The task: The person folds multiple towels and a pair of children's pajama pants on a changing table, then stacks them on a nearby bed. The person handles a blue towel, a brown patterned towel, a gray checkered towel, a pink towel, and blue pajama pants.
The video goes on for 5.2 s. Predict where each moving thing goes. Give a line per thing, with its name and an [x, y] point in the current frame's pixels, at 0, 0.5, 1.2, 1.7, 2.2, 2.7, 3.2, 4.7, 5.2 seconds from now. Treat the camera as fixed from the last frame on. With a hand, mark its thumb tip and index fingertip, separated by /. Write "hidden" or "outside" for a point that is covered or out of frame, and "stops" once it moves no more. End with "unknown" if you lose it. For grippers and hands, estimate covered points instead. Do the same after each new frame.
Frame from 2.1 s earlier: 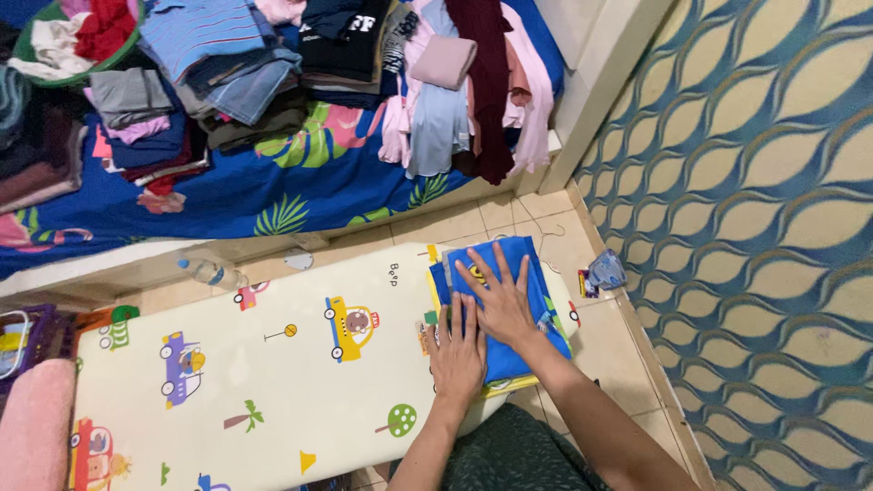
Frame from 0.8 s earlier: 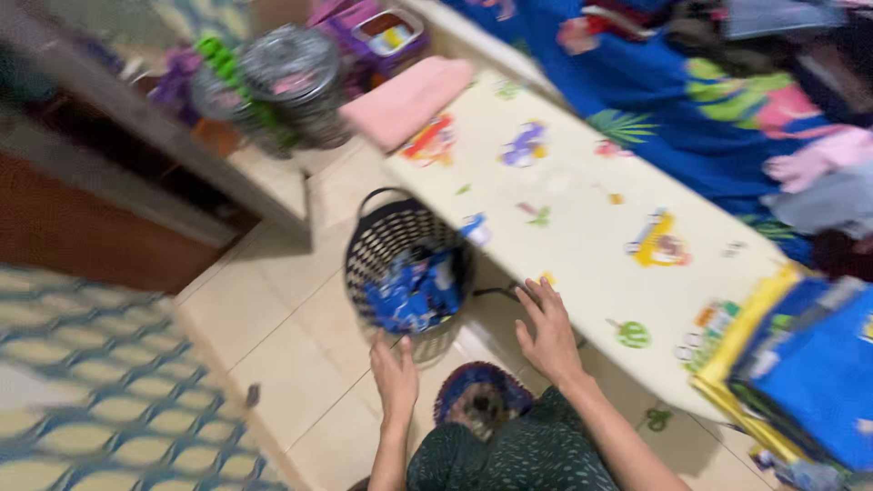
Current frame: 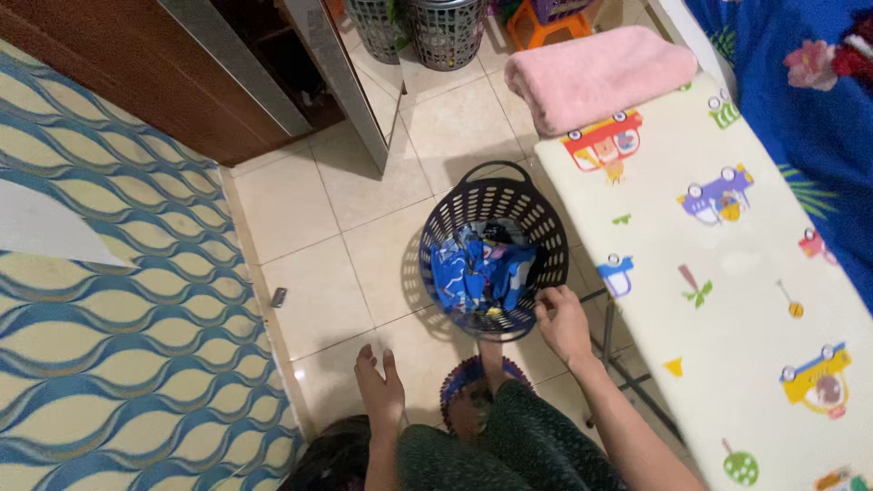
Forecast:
gray checkered cloth: hidden [442, 213] [458, 226] [458, 218] [447, 172] [234, 231] [166, 317] outside outside
left hand: [387, 352]/[368, 345] [415, 263]/[403, 262] [427, 261]/[420, 239] [435, 261]/[423, 233] [447, 194]/[448, 178] [105, 271]/[71, 254] [22, 383]/outside [532, 241]/[541, 215] [750, 18]/outside
right hand: [537, 306]/[539, 301] [494, 260]/[493, 256] [449, 244]/[450, 238] [460, 229]/[457, 230] [471, 179]/[463, 185] [207, 150]/[205, 155] [204, 178]/[212, 191] outside outside

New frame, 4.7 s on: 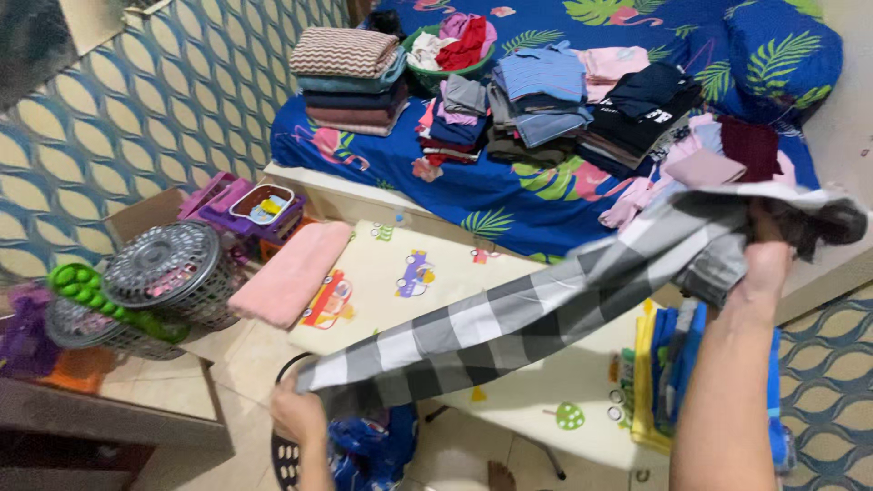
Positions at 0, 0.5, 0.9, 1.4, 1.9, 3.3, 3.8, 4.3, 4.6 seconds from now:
gray checkered cloth: [546, 307] [500, 208] [443, 306] [415, 318] [425, 269] [483, 308] [491, 311] [490, 311] [494, 299]
left hand: [301, 391]/[294, 369] [268, 206]/[268, 194] [262, 330]/[266, 302] [272, 313]/[272, 317] [229, 271]/[231, 255] [419, 339]/[420, 334] [399, 348]/[388, 341] [402, 353]/[401, 355] [387, 335]/[383, 323]
right hand: [750, 204]/[743, 190] [723, 208]/[723, 201] [658, 321]/[645, 316] [565, 331]/[565, 336] [634, 276]/[622, 267] [545, 310]/[564, 316] [586, 313]/[606, 307] [590, 366]/[590, 354] [609, 356]/[611, 347]

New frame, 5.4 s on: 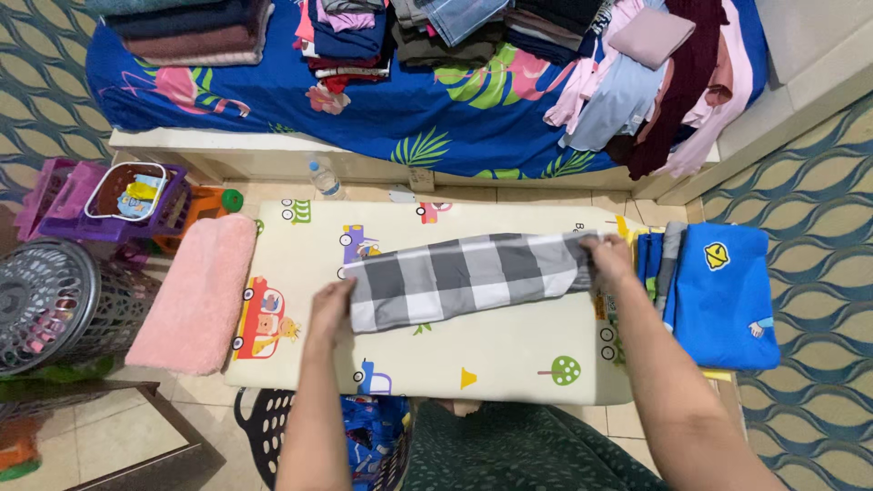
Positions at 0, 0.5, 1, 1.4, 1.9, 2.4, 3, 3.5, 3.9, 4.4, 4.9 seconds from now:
gray checkered cloth: [471, 277] [470, 267] [464, 267] [467, 270] [467, 272] [464, 275] [515, 256] [525, 247] [535, 254] [533, 255] [526, 258]
left hand: [352, 283]/[355, 284] [350, 273]/[346, 272] [351, 280]/[338, 280] [434, 294]/[426, 269] [394, 289]/[367, 265] [365, 322]/[338, 326] [476, 264]/[467, 257] [517, 295]/[515, 268] [500, 301]/[503, 279] [514, 279]/[499, 249] [483, 291]/[463, 275]
right hand: [586, 240]/[593, 235] [590, 231]/[592, 243] [561, 231]/[587, 227] [436, 298]/[440, 266] [536, 259]/[557, 230] [467, 264]/[470, 243] [506, 247]/[480, 245] [574, 248]/[572, 246] [591, 267]/[609, 247] [536, 255]/[545, 232] [550, 265]/[580, 246]

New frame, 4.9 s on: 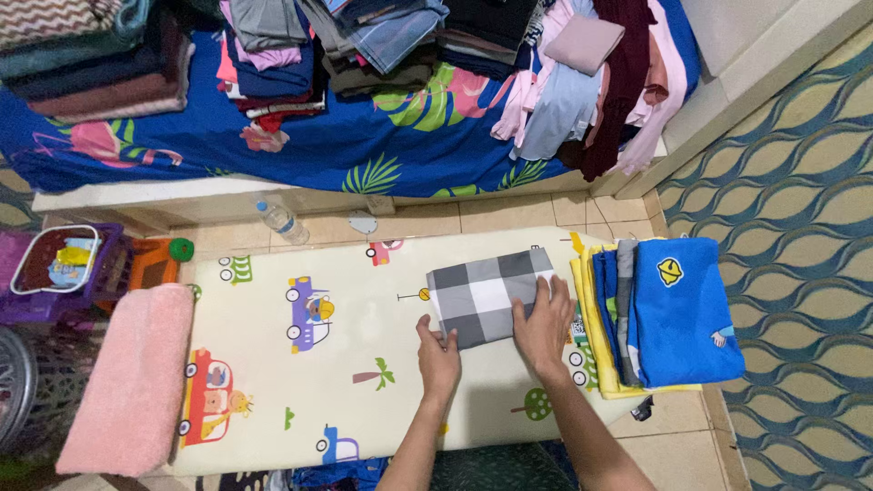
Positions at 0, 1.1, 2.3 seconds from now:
gray checkered cloth: [491, 296] [697, 314] [710, 292]
left hand: [453, 336]/[431, 321] [542, 314]/[550, 315] [582, 316]/[549, 313]
right hand: [516, 302]/[543, 278] [729, 325]/[721, 286] [661, 281]/[688, 235]

